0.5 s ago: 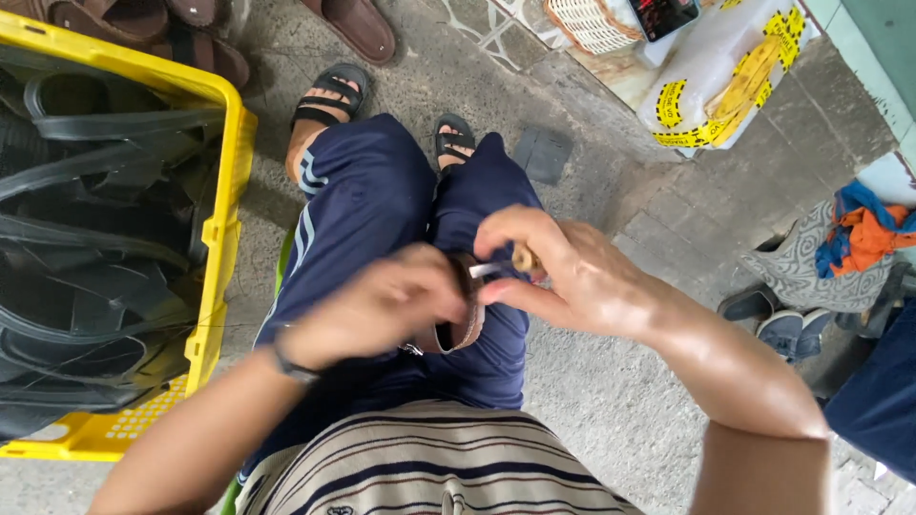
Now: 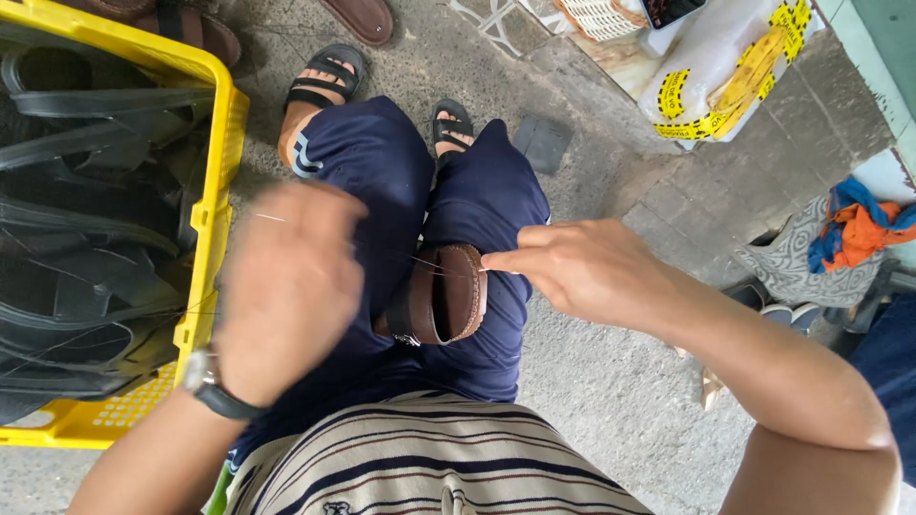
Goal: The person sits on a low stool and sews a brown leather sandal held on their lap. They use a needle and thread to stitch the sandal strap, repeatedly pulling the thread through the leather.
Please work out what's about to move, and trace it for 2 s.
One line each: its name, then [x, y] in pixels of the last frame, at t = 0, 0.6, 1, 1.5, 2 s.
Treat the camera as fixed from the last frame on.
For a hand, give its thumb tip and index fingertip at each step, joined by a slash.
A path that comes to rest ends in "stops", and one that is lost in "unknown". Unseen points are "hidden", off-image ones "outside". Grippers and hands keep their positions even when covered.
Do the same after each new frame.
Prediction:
brown leather sandal: [444, 296] [453, 294] [454, 306] [418, 309] [425, 313]
wooden-handled stitching awl: [485, 269] [488, 267] [474, 281] [476, 353] [478, 353]
needle and thread: [269, 217] [459, 276] [403, 295] [323, 322] [236, 352]
left hand: [341, 254]/[356, 221] [481, 298]/[462, 256] [483, 308]/[467, 264] [457, 369]/[464, 350] [315, 345]/[327, 320]
right hand: [529, 259]/[486, 265] [532, 261]/[499, 264] [498, 283]/[489, 275] [479, 364]/[478, 347] [479, 365]/[482, 352]

